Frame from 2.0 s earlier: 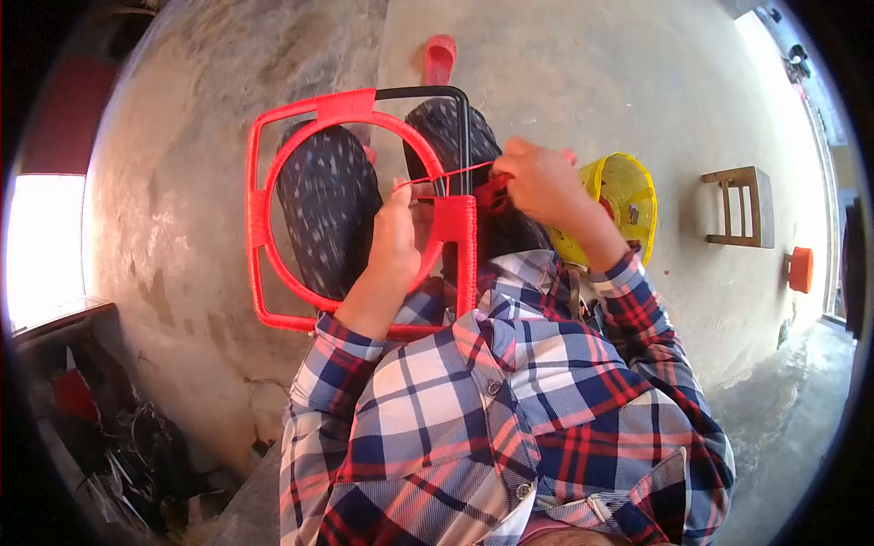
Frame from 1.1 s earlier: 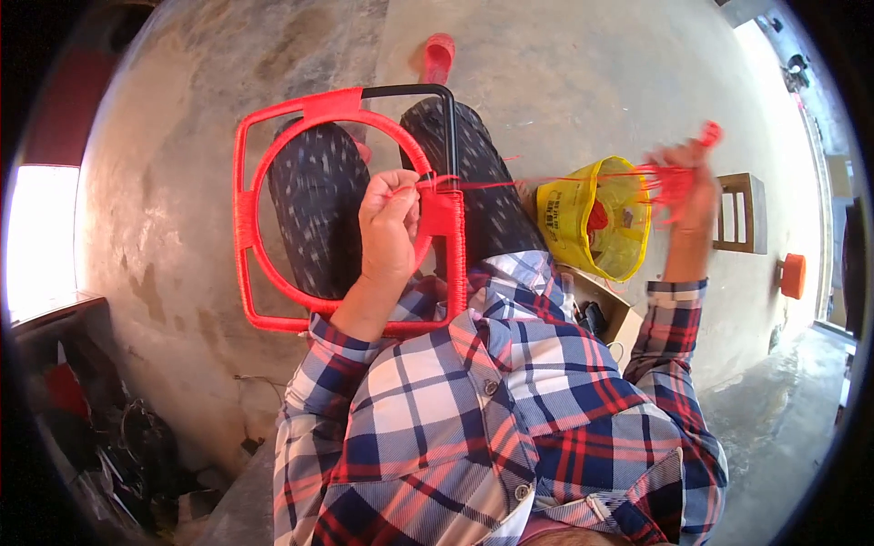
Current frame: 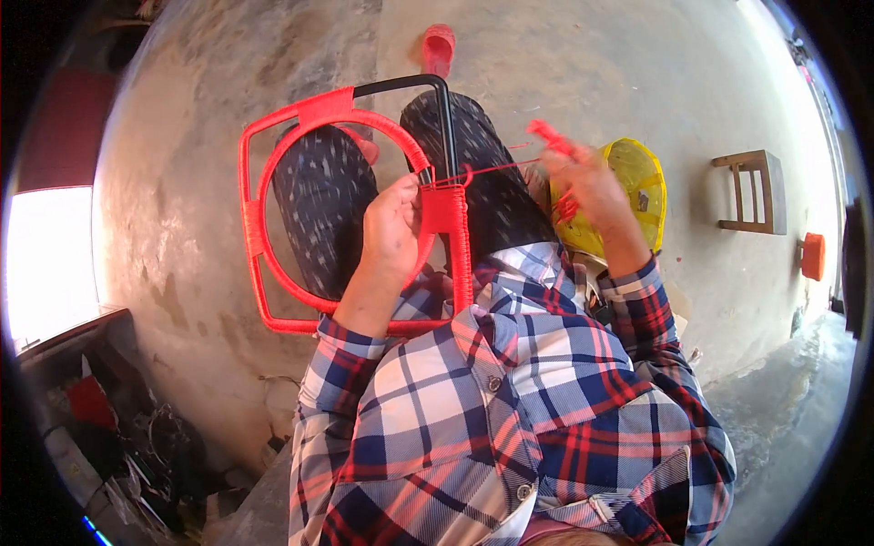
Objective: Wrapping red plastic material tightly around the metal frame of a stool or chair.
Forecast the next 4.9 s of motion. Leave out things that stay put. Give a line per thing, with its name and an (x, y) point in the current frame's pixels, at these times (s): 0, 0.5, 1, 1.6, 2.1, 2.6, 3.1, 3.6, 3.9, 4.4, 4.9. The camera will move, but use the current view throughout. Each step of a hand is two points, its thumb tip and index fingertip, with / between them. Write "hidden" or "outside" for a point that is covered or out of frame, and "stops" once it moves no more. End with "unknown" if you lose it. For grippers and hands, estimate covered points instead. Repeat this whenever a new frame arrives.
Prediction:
bundle of red plastic cord: (560, 164) (578, 211) (435, 166) (512, 170) (517, 162) (529, 157) (488, 165) (714, 165) (504, 169) (566, 142) (547, 171)
left hand: (412, 187)/(437, 175) (423, 198)/(443, 172) (418, 189)/(409, 165) (423, 195)/(434, 182) (423, 189)/(427, 167) (426, 189)/(397, 145) (470, 200)/(461, 191) (430, 190)/(428, 160) (450, 197)/(449, 178) (436, 181)/(438, 171) (420, 166)/(440, 173)
right hand: (546, 153)/(538, 154) (570, 206)/(568, 210) (450, 162)/(436, 137) (538, 178)/(539, 177) (565, 161)/(563, 153) (577, 156)/(581, 138) (484, 216)/(489, 150) (732, 146)/(724, 151) (500, 176)/(497, 176) (561, 142)/(557, 138) (546, 185)/(547, 181)

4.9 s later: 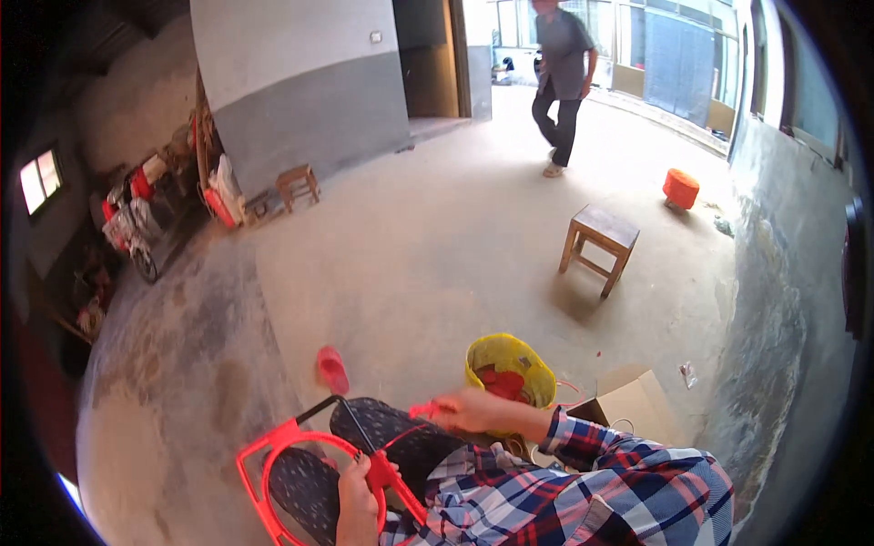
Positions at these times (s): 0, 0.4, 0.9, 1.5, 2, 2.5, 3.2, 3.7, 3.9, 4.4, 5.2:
metal stool frame partly wrapped in red: (328, 491) (329, 489) (333, 482) (338, 477) (336, 489) (333, 486) (334, 486) (330, 485) (334, 475) (334, 490) (335, 494)
bundle of red plastic cord: (430, 409) (426, 474) (409, 441) (408, 438) (367, 462) (367, 448) (469, 353) (476, 340) (430, 385) (456, 398) (422, 389)
left hand: (360, 455)/(375, 453) (368, 457)/(384, 454) (365, 462)/(375, 453) (386, 462)/(389, 454) (356, 465)/(362, 470) (347, 464)/(362, 467) (351, 460)/(363, 453) (349, 458)/(363, 442) (362, 458)/(371, 438) (367, 468)/(379, 451) (364, 468)/(372, 453)
right hand: (434, 418)/(438, 414) (425, 482)/(421, 476) (410, 458)/(392, 439) (403, 456)/(395, 434) (386, 437)/(375, 421) (384, 454)/(376, 442) (465, 325)/(458, 332) (468, 321)/(474, 330) (422, 387)/(422, 397) (449, 397)/(457, 403) (421, 396)/(421, 394)

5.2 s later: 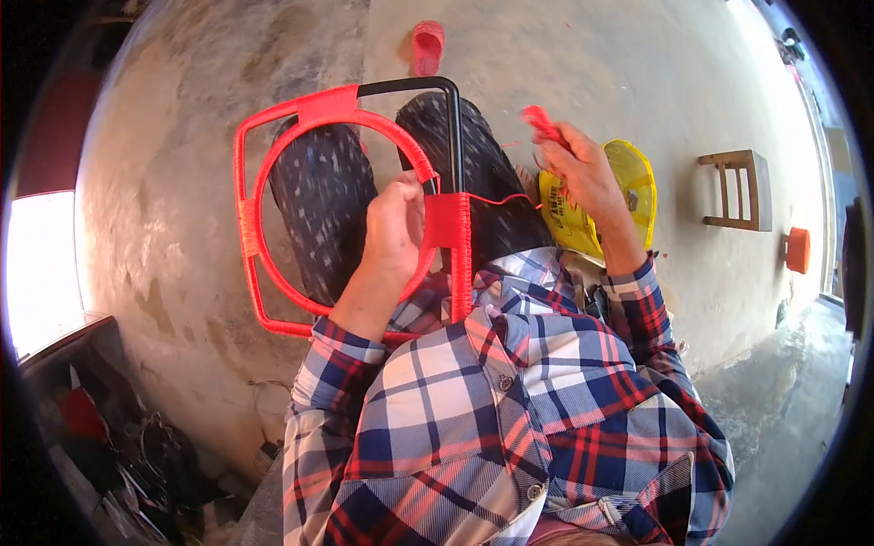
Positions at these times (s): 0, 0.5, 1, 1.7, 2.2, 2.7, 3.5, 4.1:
bundle of red plastic cord: (550, 143) (440, 149) (506, 172) (515, 181) (705, 164) (500, 192) (656, 136) (530, 168)
left hand: (414, 190)/(436, 176) (422, 200)/(423, 179) (421, 203)/(426, 170) (437, 200)/(439, 192) (407, 182)/(420, 178) (427, 188)/(433, 189) (398, 169)/(423, 164) (423, 178)/(437, 164)
right hand: (544, 150)/(543, 145) (491, 163)/(496, 132) (566, 176)/(572, 177) (507, 174)/(516, 158) (727, 145)/(718, 141) (475, 179)/(476, 145) (674, 117)/(663, 112) (515, 174)/(531, 199)

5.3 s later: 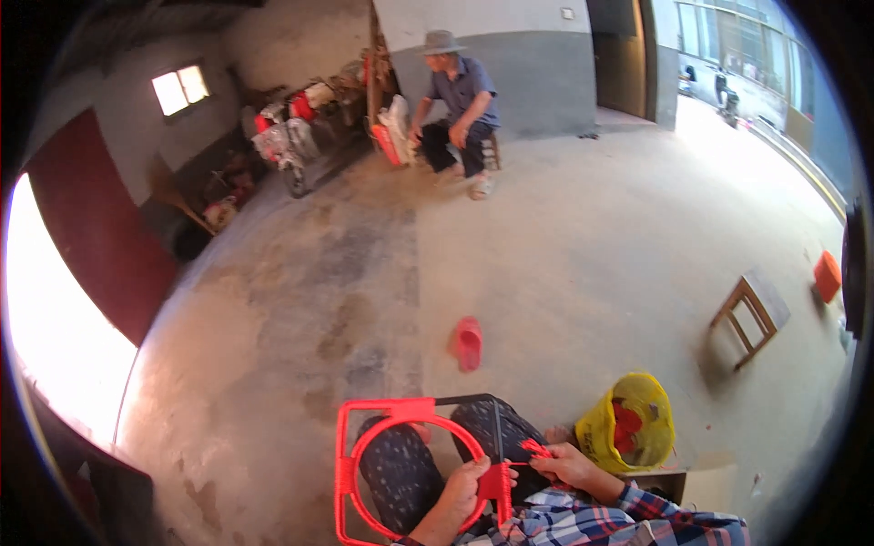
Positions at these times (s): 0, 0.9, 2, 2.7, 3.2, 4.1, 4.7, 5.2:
bundle of red plastic cord: (538, 452) (570, 449) (464, 450) (469, 437) (629, 422) (613, 402) (517, 453) (503, 440)
left hand: (486, 457)/(506, 463) (474, 455)/(494, 459) (470, 461)/(461, 443) (470, 464)/(472, 443) (467, 467)/(472, 449) (478, 464)/(477, 455) (474, 466)/(481, 459) (445, 458)/(458, 464)
right hand: (533, 463)/(542, 473) (561, 443)/(559, 454) (476, 461)/(462, 456) (508, 462)/(505, 452) (656, 390)/(652, 392) (607, 380)/(603, 372) (506, 466)/(503, 447) (525, 443)/(518, 432)

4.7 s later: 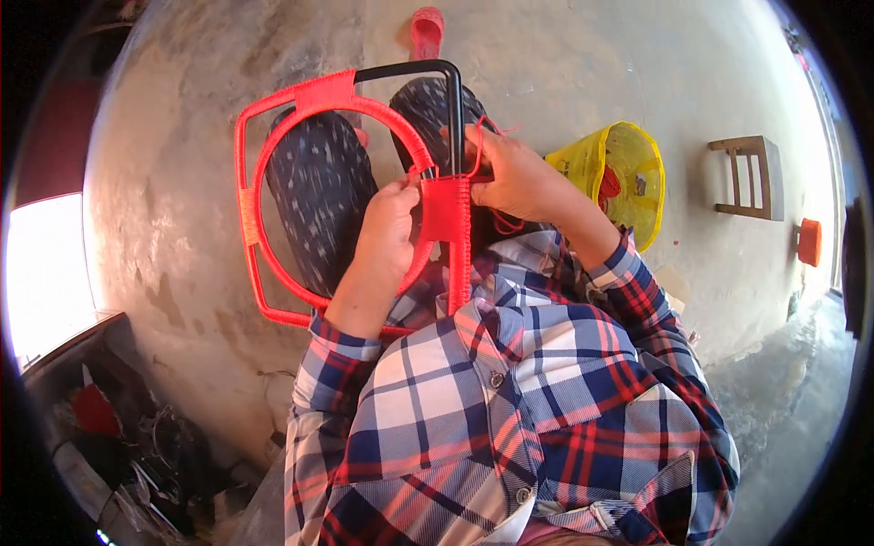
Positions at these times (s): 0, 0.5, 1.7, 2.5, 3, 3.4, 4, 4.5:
metal stool frame partly wrapped in red: (352, 199) (353, 195) (370, 192) (350, 196) (347, 195) (347, 193) (344, 196) (347, 205)
bundle of red plastic cord: (485, 171) (469, 145) (601, 187) (508, 175) (499, 169) (499, 169) (514, 175) (629, 191)
left hand: (421, 182)/(431, 172) (377, 167)/(396, 176) (421, 184)/(443, 165) (425, 179)/(441, 169) (425, 174)/(436, 173) (425, 163)/(430, 164) (419, 163)/(441, 168) (420, 172)/(442, 175)
right hand: (468, 188)/(466, 158) (503, 157)/(493, 138) (599, 158)/(588, 158) (494, 193)/(496, 204) (484, 182)/(488, 195) (486, 184)/(489, 195) (497, 185)/(501, 197) (649, 158)/(648, 170)

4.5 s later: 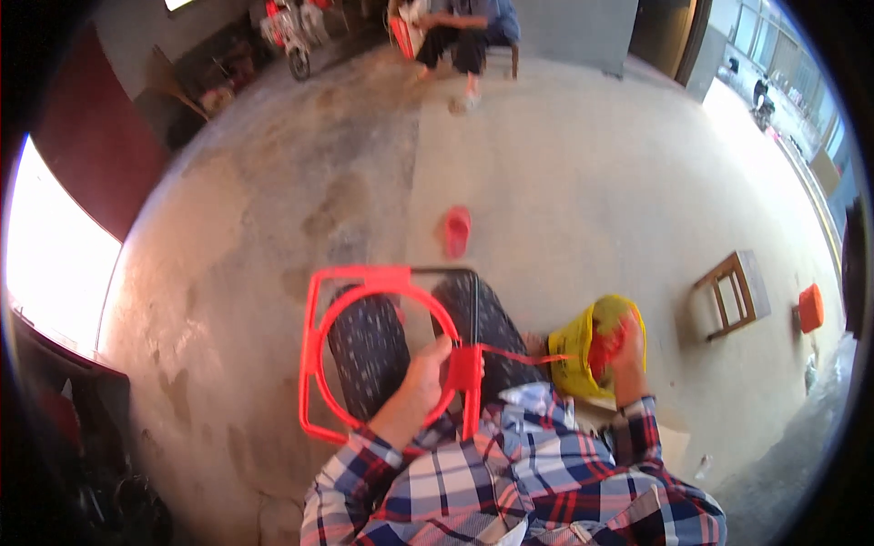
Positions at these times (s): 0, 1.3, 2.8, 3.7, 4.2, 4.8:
bundle of red plastic cord: (613, 344) (595, 335) (491, 335) (633, 297) (524, 333) (573, 346)
left hand: (447, 339)/(462, 343) (447, 342)/(453, 331) (456, 350)/(462, 345) (427, 328)/(439, 323) (444, 341)/(460, 325) (448, 346)/(463, 335)
right hand: (627, 312)/(627, 322) (633, 316)/(632, 316) (488, 361)/(484, 343) (636, 270)/(622, 258) (514, 335)/(518, 351) (579, 324)/(585, 343)

